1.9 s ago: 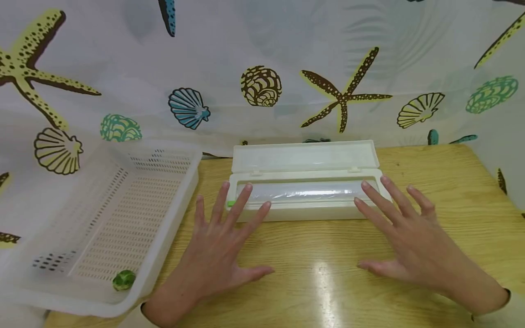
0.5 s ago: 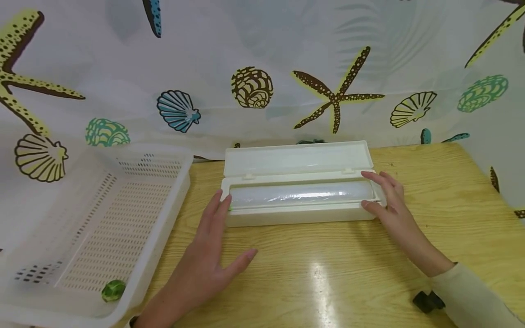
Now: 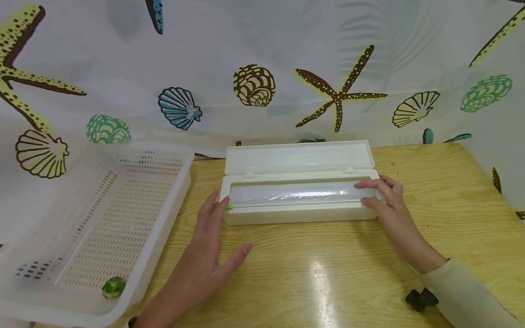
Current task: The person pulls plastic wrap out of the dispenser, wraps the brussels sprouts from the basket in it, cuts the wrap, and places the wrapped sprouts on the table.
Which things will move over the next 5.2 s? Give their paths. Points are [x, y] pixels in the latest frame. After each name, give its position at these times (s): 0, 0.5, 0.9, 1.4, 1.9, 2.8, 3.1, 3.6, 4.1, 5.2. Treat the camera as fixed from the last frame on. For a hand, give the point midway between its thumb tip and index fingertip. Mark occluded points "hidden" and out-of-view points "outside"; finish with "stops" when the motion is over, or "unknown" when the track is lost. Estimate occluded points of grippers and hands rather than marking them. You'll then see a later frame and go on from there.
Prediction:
left hand: [228, 213] [226, 213] [224, 208] [226, 201] [230, 197] [236, 194] [236, 194] [232, 195] [231, 189] [231, 182]
right hand: [337, 188] [338, 189] [341, 187] [343, 184] [342, 179] [342, 174] stops

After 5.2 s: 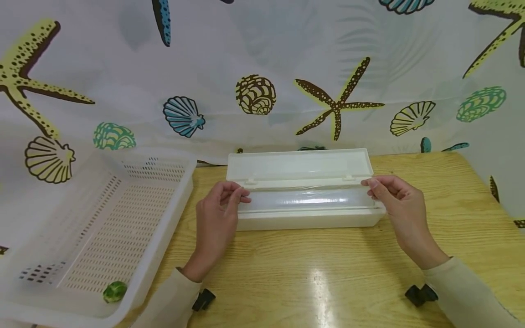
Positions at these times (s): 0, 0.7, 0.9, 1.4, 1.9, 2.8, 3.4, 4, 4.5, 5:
left hand: [232, 187] [229, 188] [229, 188] [227, 187] [227, 188] [225, 187] stops
right hand: [344, 178] [345, 178] [346, 178] [347, 178] [348, 178] [350, 177] [351, 176] [353, 176] stops

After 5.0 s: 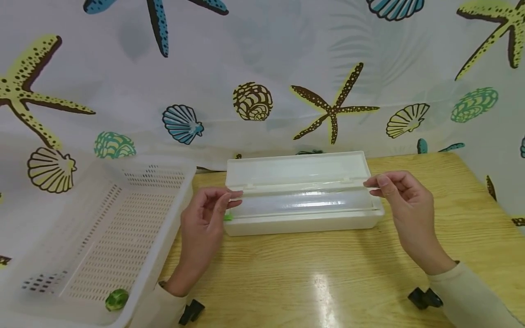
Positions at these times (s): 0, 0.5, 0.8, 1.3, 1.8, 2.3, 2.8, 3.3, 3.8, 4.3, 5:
left hand: [220, 192] [221, 194] [223, 198] [220, 196] [219, 194] [218, 193] [217, 194] [215, 194] [215, 194] [214, 196] [211, 200]
right hand: [353, 177] [353, 177] [352, 177] [354, 177] [357, 177] [359, 178] [361, 180] [366, 179] [369, 179] [371, 180] [374, 181]

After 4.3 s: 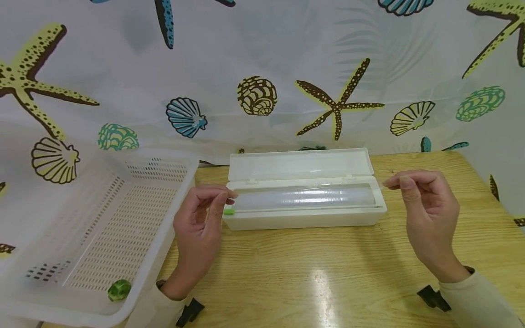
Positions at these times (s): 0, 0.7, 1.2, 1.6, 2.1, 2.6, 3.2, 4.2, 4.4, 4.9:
clear plastic wrap: [308, 193] [309, 194] [309, 195] [309, 198] [309, 201] [312, 207] [312, 219] [316, 237] [314, 239] [313, 244]
left hand: [217, 191] [215, 194] [213, 198] [212, 202] [210, 208] [211, 221] [216, 244] [228, 272] [225, 277] [219, 283]
right hand: [374, 178] [378, 178] [381, 180] [385, 181] [387, 185] [393, 193] [398, 206] [398, 223] [395, 230] [391, 247]

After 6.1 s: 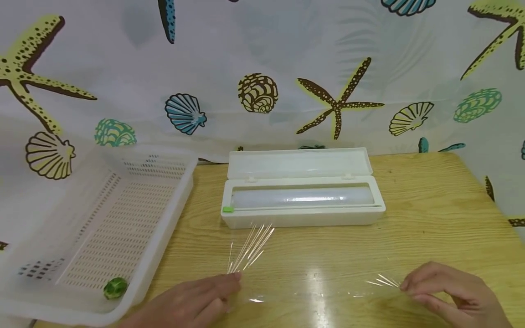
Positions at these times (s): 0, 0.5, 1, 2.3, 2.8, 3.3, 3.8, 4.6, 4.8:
left hand: [217, 301] [219, 310] [222, 317] [227, 312] [225, 308] [219, 309] [209, 274] [171, 227] [160, 218]
right hand: [383, 282] [380, 295] [384, 300] [357, 310] [363, 312] [362, 308] [362, 267] [364, 227] [363, 219]

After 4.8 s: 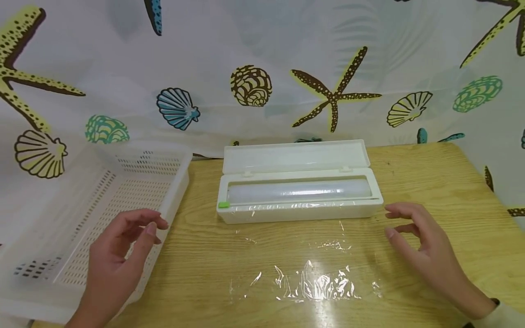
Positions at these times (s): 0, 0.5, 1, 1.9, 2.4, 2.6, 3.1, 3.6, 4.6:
green brussels sprout: [112, 286] [112, 286] [112, 286] [113, 282] [113, 281] [113, 281] [112, 264] [120, 244] [156, 230]
left hand: [154, 216] [136, 212] [132, 217] [128, 265] [122, 274] [120, 275] [123, 256] [129, 235] [158, 223]
right hand: [360, 213] [358, 201] [353, 193] [350, 192] [348, 191] [348, 189] stops

